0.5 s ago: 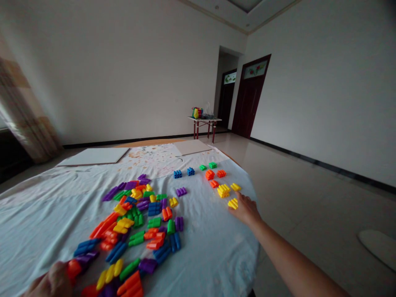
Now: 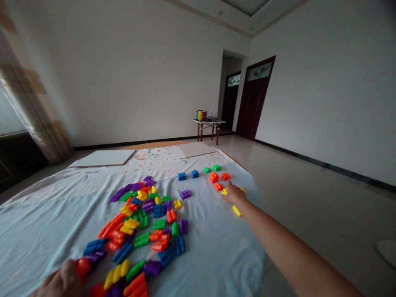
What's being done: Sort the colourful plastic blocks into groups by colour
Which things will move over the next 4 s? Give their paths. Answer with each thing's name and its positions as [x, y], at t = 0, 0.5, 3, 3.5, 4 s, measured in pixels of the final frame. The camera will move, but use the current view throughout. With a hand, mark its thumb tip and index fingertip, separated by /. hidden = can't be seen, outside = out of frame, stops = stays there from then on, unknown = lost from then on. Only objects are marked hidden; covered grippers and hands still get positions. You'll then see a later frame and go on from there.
right hand: [223, 196]/[228, 183] [221, 194]/[227, 180] [222, 181]/[222, 173] [225, 177]/[228, 172] [205, 186]/[203, 180]

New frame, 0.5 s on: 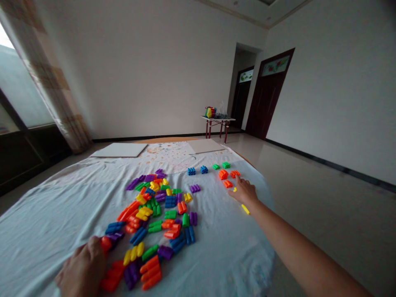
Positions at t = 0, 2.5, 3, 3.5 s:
right hand: [230, 191]/[236, 177] [231, 178]/[231, 170] [233, 174]/[237, 170] [214, 181]/[213, 176]

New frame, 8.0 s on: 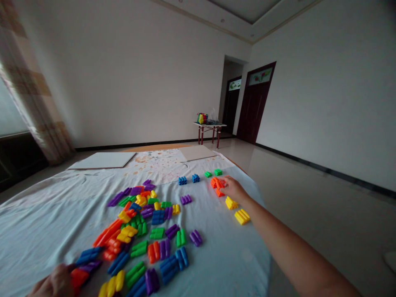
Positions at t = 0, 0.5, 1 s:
right hand: [221, 191]/[216, 180] [231, 190]/[228, 189] [222, 189]/[216, 186]

